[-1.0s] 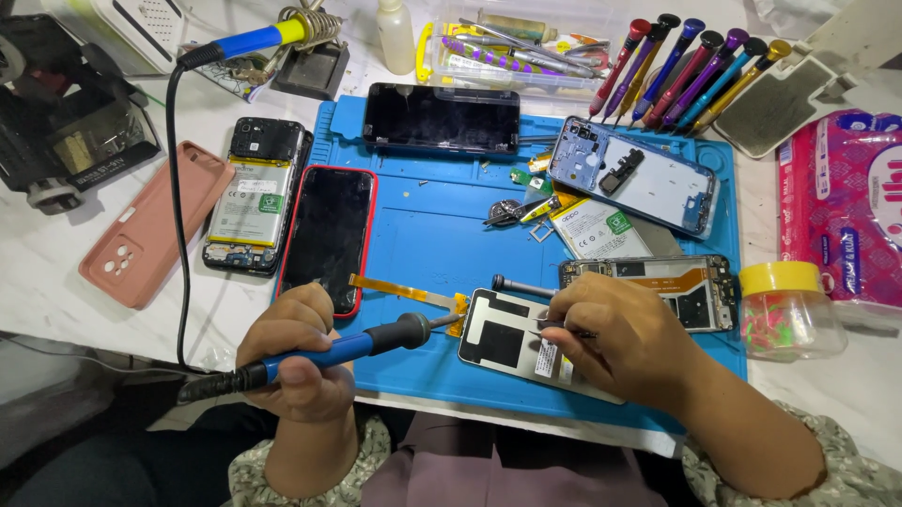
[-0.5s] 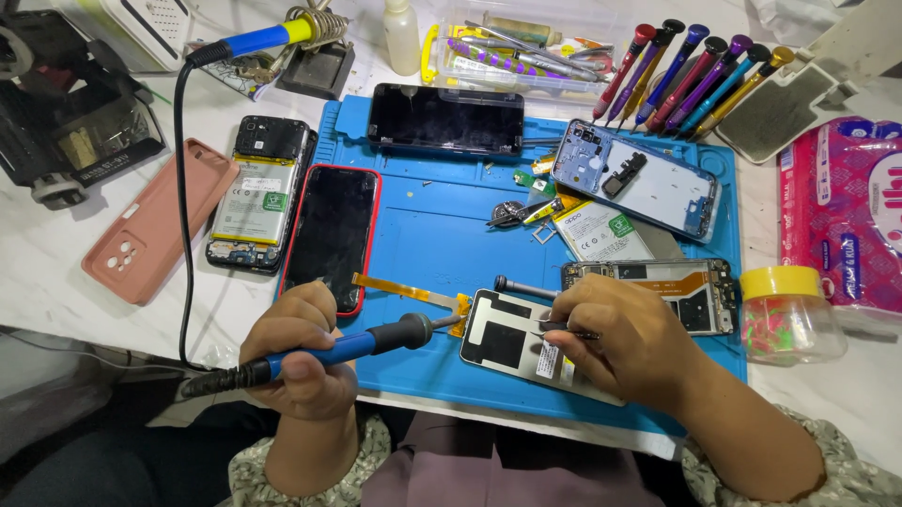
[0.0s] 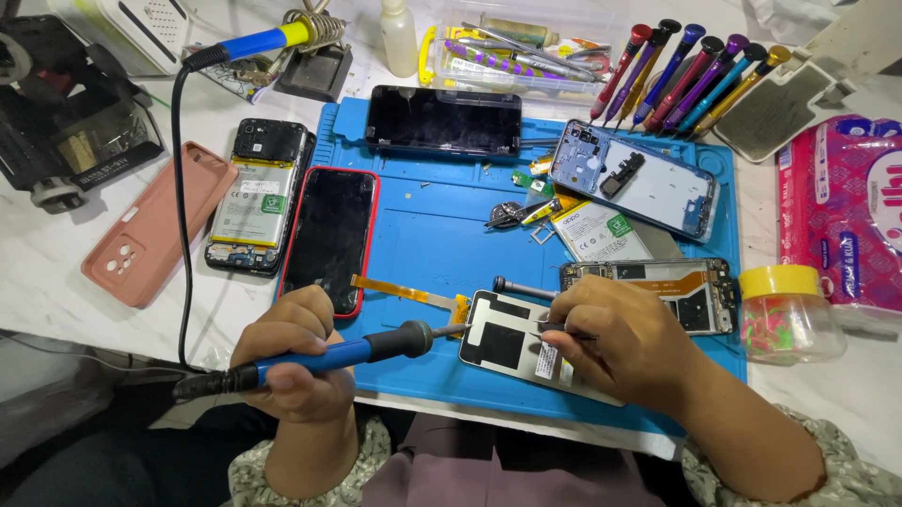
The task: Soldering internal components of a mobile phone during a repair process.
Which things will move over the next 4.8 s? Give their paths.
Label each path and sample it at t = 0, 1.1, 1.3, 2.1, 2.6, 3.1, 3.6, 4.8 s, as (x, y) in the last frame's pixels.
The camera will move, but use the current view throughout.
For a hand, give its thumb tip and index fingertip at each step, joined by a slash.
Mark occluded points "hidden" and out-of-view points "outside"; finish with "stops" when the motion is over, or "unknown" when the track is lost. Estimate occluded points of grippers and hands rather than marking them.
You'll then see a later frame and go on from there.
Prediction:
left hand: (280, 372)/(316, 348) (294, 355)/(323, 350) (297, 352)/(327, 345) (291, 356)/(320, 351) (309, 344)/(331, 341) (297, 352)/(321, 353) (304, 351)/(328, 347) (285, 357)/(315, 352)

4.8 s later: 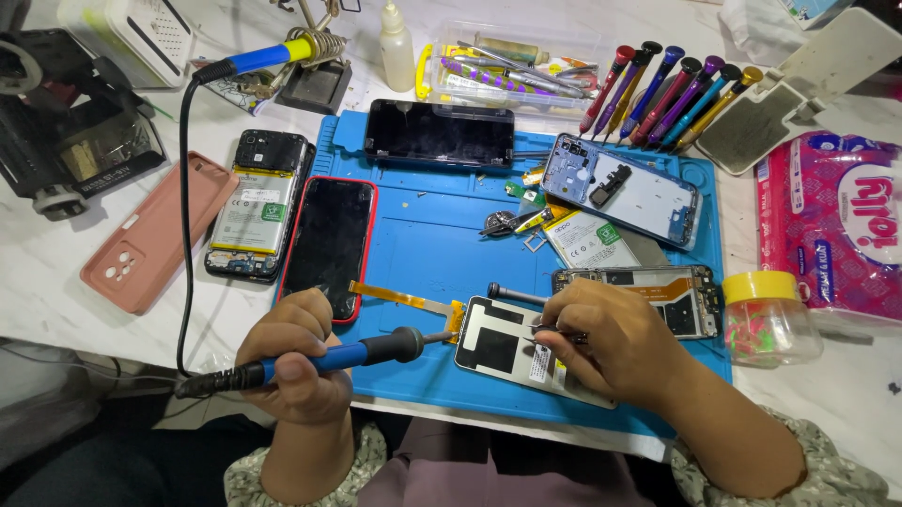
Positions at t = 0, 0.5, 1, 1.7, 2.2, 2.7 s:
blue soldering iron: (330, 358) (331, 354) (335, 336) (335, 331) (329, 346) (323, 351)
left hand: (291, 354)/(317, 352) (298, 350)/(319, 352) (310, 313)/(317, 328) (307, 312)/(321, 325) (295, 334)/(312, 339) (289, 344)/(307, 345)

